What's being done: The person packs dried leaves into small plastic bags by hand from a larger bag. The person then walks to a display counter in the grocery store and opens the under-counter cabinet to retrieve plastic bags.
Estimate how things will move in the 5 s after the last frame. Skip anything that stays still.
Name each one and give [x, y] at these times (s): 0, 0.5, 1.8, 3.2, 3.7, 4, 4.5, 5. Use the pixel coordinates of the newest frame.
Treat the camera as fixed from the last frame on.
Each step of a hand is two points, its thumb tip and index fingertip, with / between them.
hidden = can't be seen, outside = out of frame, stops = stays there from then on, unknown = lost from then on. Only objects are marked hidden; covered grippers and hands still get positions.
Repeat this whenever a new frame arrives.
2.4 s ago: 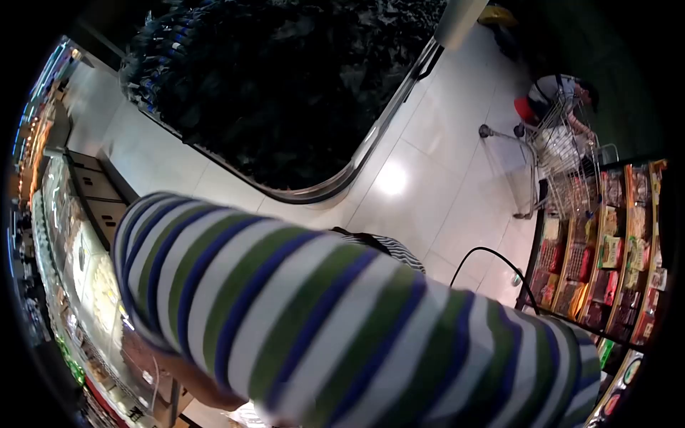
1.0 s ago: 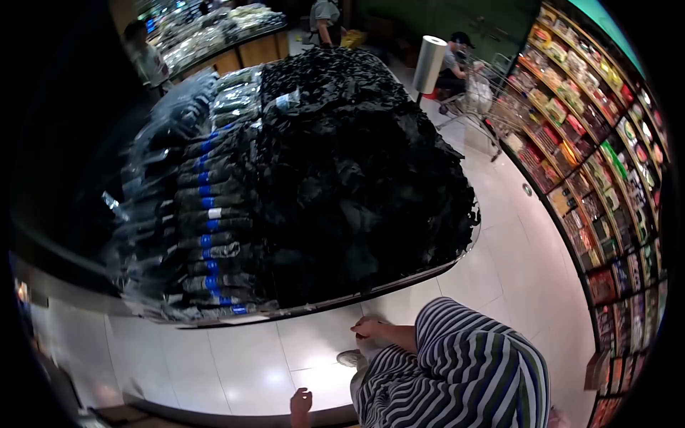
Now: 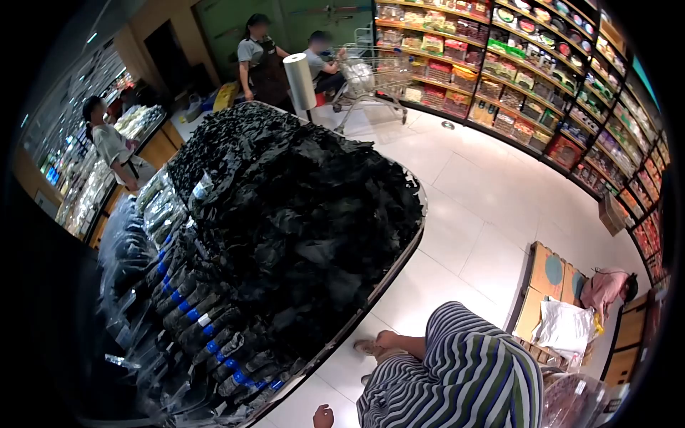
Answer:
left hand: [325, 410]/[324, 404] [355, 380]/[352, 375] [459, 167]/[457, 167] [375, 108]/[374, 110] [357, 83]/[358, 83] [365, 105]/[364, 108] [388, 107]/[386, 110] [471, 144]/[470, 149]
right hand: [380, 346]/[378, 345] [454, 340]/[455, 343] [508, 231]/[505, 234] [423, 103]/[423, 106] [412, 95]/[413, 98] [391, 81]/[392, 84] [384, 85]/[385, 88] [396, 117]/[396, 120]

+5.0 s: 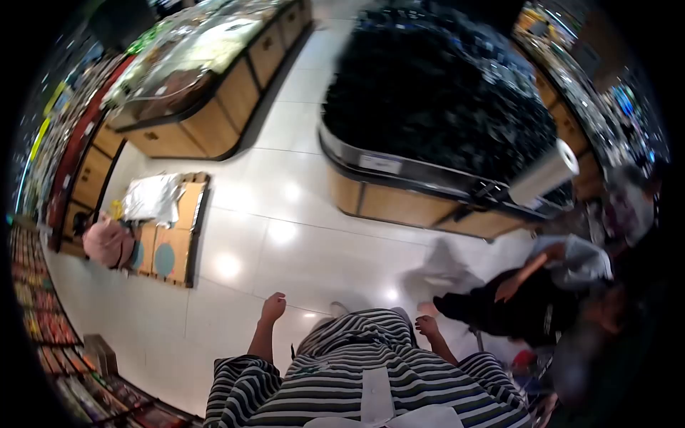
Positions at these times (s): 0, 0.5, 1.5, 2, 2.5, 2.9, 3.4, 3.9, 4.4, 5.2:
wooden cabinet door: hidden hidden [342, 73] [342, 73] [342, 73] [342, 73] [342, 73] [337, 71] [325, 68] [326, 59]
wooden cabinet door: hidden hidden [343, 130] [343, 130] [342, 120] [338, 116] [333, 110] [331, 107] [319, 122] [311, 110]
left hand: [282, 300]/[282, 296] [246, 307]/[247, 307] [214, 85]/[216, 86] [239, 61]/[241, 63] [265, 50]/[265, 52] [285, 53]/[285, 55] [327, 73]/[331, 78] [323, 74]/[330, 74] [297, 63]/[302, 63] [301, 48]/[304, 48]
right hand: [415, 318]/[413, 318] [322, 214]/[322, 217] [271, 121]/[271, 124] [315, 91]/[321, 102] [348, 84]/[348, 91] [347, 84]/[346, 89] [332, 85]/[336, 90] [322, 88]/[326, 95] [301, 110]/[300, 115] [331, 84]/[333, 90]

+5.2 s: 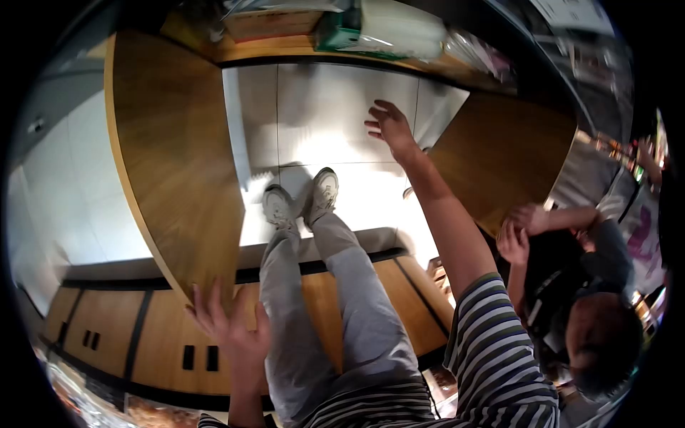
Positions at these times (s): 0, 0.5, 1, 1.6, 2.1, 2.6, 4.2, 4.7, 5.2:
wooden cabinet door: [177, 166] [122, 139] stops
wooden cabinet door: [503, 155] [503, 155] [503, 155] [503, 155] [503, 155] [503, 155] [490, 144] [497, 99] [497, 99]
left hand: [255, 303]/[239, 287] [198, 284]/[191, 274] [254, 165]/[251, 159] [321, 148]/[320, 137] [311, 153]/[306, 146] [313, 155]/[309, 147] [313, 140]/[313, 128] unknown
right hand: [370, 109]/[372, 102] [360, 30]/[379, 7] [358, 25]/outside [306, 89]/[303, 78] outside outside [416, 168]/[442, 167] unknown

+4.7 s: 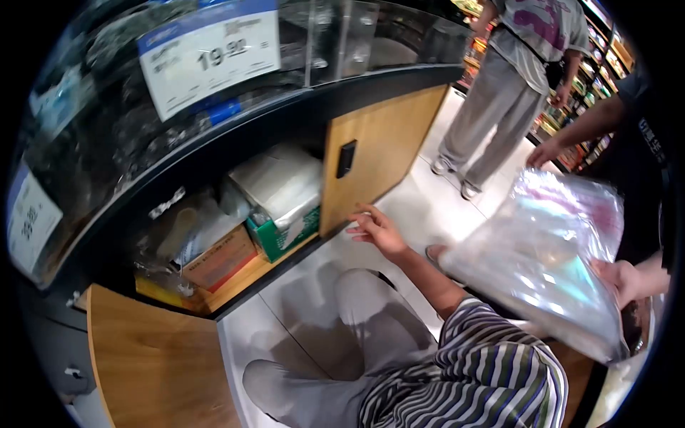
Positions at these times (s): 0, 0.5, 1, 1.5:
wooden cabinet door: [158, 369] [158, 369] [240, 389] [241, 240]

